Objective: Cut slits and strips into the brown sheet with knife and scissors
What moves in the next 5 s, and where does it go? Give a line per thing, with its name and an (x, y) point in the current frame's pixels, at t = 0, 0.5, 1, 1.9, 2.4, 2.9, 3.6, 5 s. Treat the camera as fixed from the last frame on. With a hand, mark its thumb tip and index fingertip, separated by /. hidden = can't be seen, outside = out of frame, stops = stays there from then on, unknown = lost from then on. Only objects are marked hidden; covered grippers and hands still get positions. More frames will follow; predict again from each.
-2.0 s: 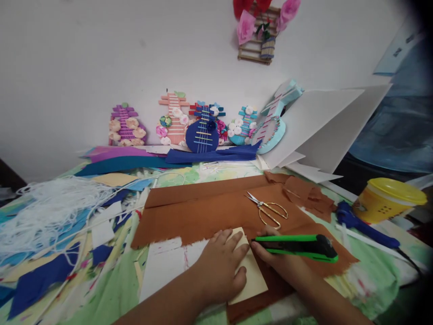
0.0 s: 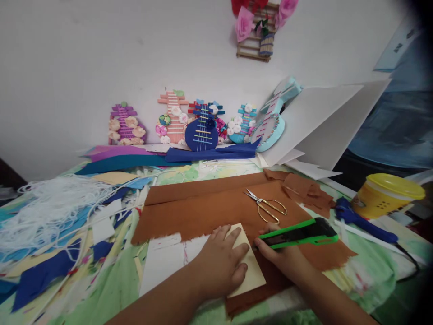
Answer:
green and black utility knife: (299, 236) (294, 237) (292, 233) (294, 232) (289, 233) (296, 230) (296, 231) (290, 227)

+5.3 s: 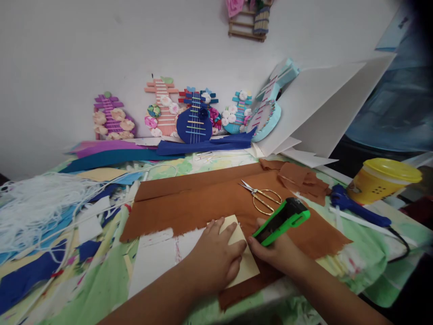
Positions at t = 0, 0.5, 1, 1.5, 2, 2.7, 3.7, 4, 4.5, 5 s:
right hand: (249, 239)/(258, 241) (249, 238)/(258, 242) (253, 235)/(263, 241) (253, 237)/(262, 242) (252, 238)/(261, 242) (249, 240)/(260, 247) (253, 240)/(258, 248) (252, 244)/(260, 252) (253, 241)/(261, 250) (256, 238)/(263, 248)

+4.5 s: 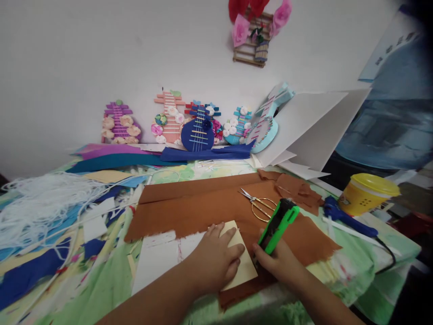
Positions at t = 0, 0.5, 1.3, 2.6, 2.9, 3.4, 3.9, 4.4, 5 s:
green and black utility knife: (277, 227) (282, 221) (280, 228) (286, 237) (284, 234) (289, 235) (289, 231) (289, 244) (317, 274)
left hand: (238, 260)/(243, 250) (238, 261)/(242, 252) (245, 286)/(250, 265) (251, 296)/(251, 264) (251, 303)/(251, 265) stops
right hand: (251, 244)/(259, 253) (254, 240)/(260, 251) (252, 247)/(261, 255) (253, 257)/(266, 261) (253, 255)/(266, 261) (256, 256)/(262, 260) (262, 252)/(269, 260) (264, 274)/(269, 278) (268, 283)/(275, 289)

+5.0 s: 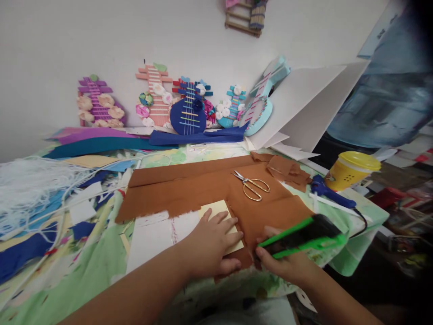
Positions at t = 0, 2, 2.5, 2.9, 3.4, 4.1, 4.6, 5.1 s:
green and black utility knife: (301, 239) (272, 288) (270, 285) (289, 285) (276, 188) (282, 192) (287, 189) (287, 189)
pale yellow rectangular card: (221, 230) (79, 268) (85, 263) stops
left hand: (241, 267)/(243, 238) (127, 293)/(137, 254) (257, 312)/(246, 248) (253, 296)/(247, 248) (245, 274)/(243, 246) (243, 257)/(239, 264) (249, 244)/(229, 209) (249, 246)/(229, 209)
right hand: (257, 250)/(263, 254) (255, 277)/(252, 265) (265, 263)/(259, 268) (285, 251)/(282, 248) (285, 176)/(278, 168) (278, 183)/(272, 170) (188, 193)/(193, 175) (188, 191)/(193, 175)

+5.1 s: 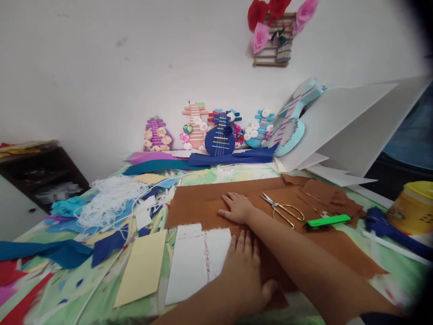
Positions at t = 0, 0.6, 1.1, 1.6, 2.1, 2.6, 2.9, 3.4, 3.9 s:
gold-handled scissors: (281, 209) (278, 211) (279, 213) (283, 206) (327, 239) (319, 294) (312, 288) (294, 272) (297, 270)
left hand: (281, 282)/(258, 236) (256, 289)/(259, 301) (252, 282)/(258, 291) (253, 277)/(260, 276) (259, 282)/(264, 285) (249, 288)/(255, 296) (245, 286)/(255, 294) (242, 285)/(251, 298) (235, 283)/(246, 297)
right hand: (218, 211)/(223, 196) (273, 219)/(277, 211) (278, 213)/(279, 210) (284, 207)/(287, 207) (314, 230)/(318, 255) (299, 257)/outside (290, 254)/(302, 311) (277, 241)/(286, 289) (276, 241)/(287, 285)

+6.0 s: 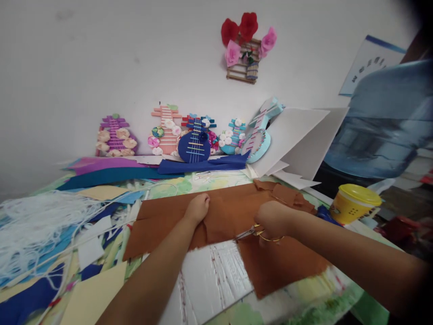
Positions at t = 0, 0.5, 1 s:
right hand: (262, 242)/(266, 231) (261, 243)/(272, 227) (255, 253)/(261, 235)

